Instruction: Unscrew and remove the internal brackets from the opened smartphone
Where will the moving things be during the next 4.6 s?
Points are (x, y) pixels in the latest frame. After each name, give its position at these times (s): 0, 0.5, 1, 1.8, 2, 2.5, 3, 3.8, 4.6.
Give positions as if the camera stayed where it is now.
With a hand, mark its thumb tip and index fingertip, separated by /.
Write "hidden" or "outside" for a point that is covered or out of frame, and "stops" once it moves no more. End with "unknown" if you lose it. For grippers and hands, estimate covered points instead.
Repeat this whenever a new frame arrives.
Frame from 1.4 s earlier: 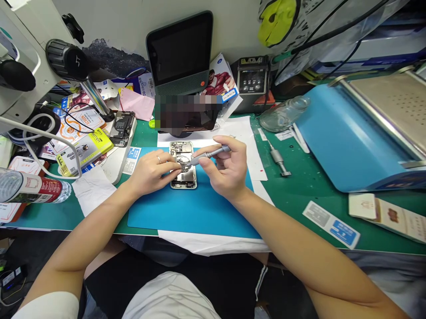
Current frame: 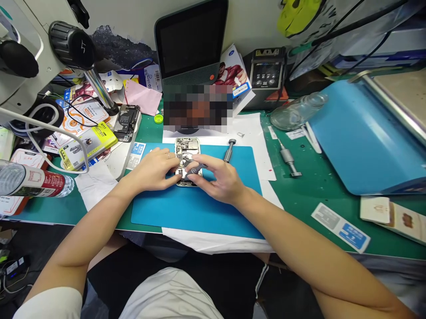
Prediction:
silver precision screwdriver: (193, 168) (190, 167) (189, 167) (187, 175) stops
right hand: (189, 178)/(191, 158) (188, 178)/(190, 157) (186, 178)/(189, 156) (185, 182)/(180, 165) (186, 179)/(180, 164) (190, 176)/(179, 164) (188, 177)/(178, 164) (185, 182)/(176, 166) (189, 178)/(180, 163)

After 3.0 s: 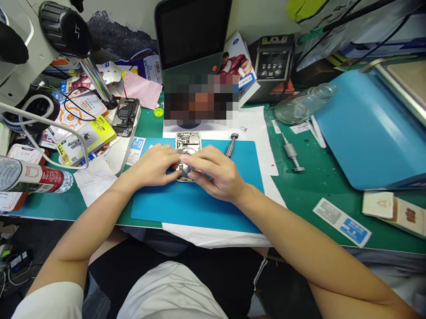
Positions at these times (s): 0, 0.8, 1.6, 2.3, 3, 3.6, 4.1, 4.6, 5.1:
silver precision screwdriver: (187, 169) (186, 170) (187, 168) (188, 169) (188, 169) (187, 170) (225, 141) (220, 140) (215, 139)
left hand: (181, 171)/(176, 170) (180, 170)/(169, 173) stops
right hand: (189, 172)/(179, 159) (186, 177)/(177, 161) (190, 173)/(181, 157) (189, 172)/(179, 159) (187, 174)/(178, 159) (188, 175)/(177, 160) (213, 149)/(230, 114) (221, 145)/(206, 148) (236, 132)/(222, 133)

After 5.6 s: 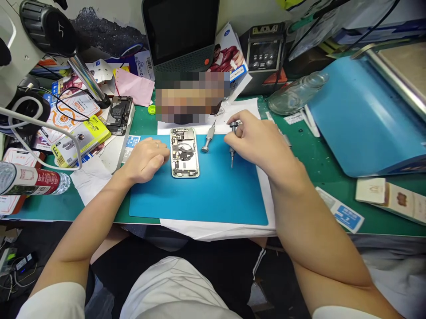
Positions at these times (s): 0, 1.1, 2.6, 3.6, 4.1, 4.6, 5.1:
silver precision screwdriver: (210, 136) (208, 148) (212, 138) stops
dark gray precision screwdriver: (234, 142) hidden hidden (220, 132) (206, 127) (202, 128) (183, 155)
left hand: (166, 157)/(160, 166) (171, 155)/(159, 166) (183, 166)/(177, 164) (183, 166)/(181, 166) (177, 158)/(175, 159) (177, 155)/(172, 157) (161, 143)/(161, 158)
right hand: (230, 136)/(226, 126) (213, 146)/(202, 146) (233, 130)/(232, 114) (207, 142)/(215, 138) (200, 150)/(212, 118) (194, 153)/(211, 117) (182, 165)/(179, 146)

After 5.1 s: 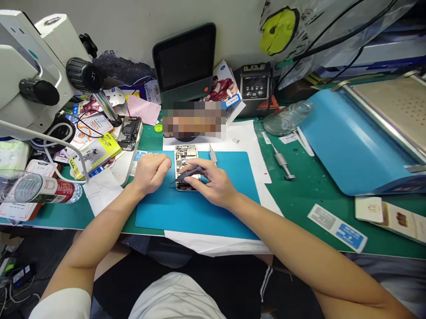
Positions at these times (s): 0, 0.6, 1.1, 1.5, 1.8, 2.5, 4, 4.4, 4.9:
dark gray precision screwdriver: (189, 174) (186, 175) (211, 152) (208, 154) (207, 155) (236, 151) (229, 150) (214, 147) (220, 157)
left hand: (168, 159)/(167, 171) (171, 161)/(170, 172) (183, 168)/(181, 163) (180, 166)/(181, 164) (180, 166)/(181, 165) (180, 167)/(179, 168) (181, 169)/(180, 170) stops
right hand: (187, 179)/(185, 162) (184, 181)/(181, 166) (207, 156)/(219, 140) (205, 158)/(215, 142) (202, 159)/(211, 143) (238, 140)/(233, 124) (227, 143)/(227, 138) (203, 152)/(206, 137) (208, 162)/(225, 154)

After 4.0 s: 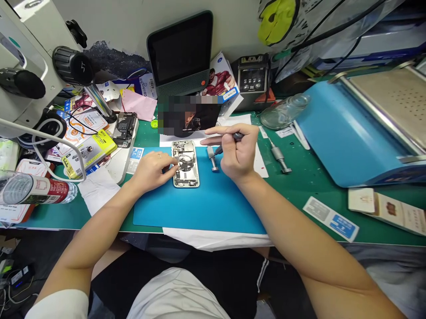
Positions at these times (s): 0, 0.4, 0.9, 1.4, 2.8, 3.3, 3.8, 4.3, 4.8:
dark gray precision screwdriver: (226, 145) (211, 142) (217, 152) (214, 157) (208, 155) (208, 155) (206, 156) stops
right hand: (224, 138)/(225, 133) (200, 148)/(203, 132) (205, 158)/(223, 149) (200, 163)/(217, 153) (201, 163)/(213, 148) (198, 163)/(212, 146) (196, 164)/(209, 146) (195, 166)/(206, 146) (197, 167)/(213, 138)

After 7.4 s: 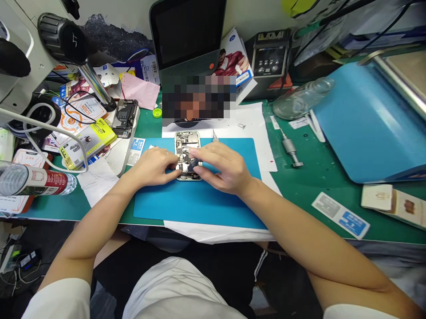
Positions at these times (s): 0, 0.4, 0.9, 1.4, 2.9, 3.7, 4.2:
dark gray precision screwdriver: (192, 165) (194, 162) (193, 160) (192, 162) (192, 164) (185, 171) (177, 173)
left hand: (179, 170)/(170, 172) (180, 170)/(170, 171) (180, 170)/(170, 172) (179, 170)/(171, 172) (179, 165)/(171, 171) (164, 144)/(163, 158) (162, 144)/(164, 159)
right hand: (194, 167)/(188, 152) (195, 164)/(186, 152) (195, 163)/(189, 150) (192, 166)/(183, 153) (194, 169)/(181, 159) (189, 174)/(193, 175) (184, 177)/(184, 181)

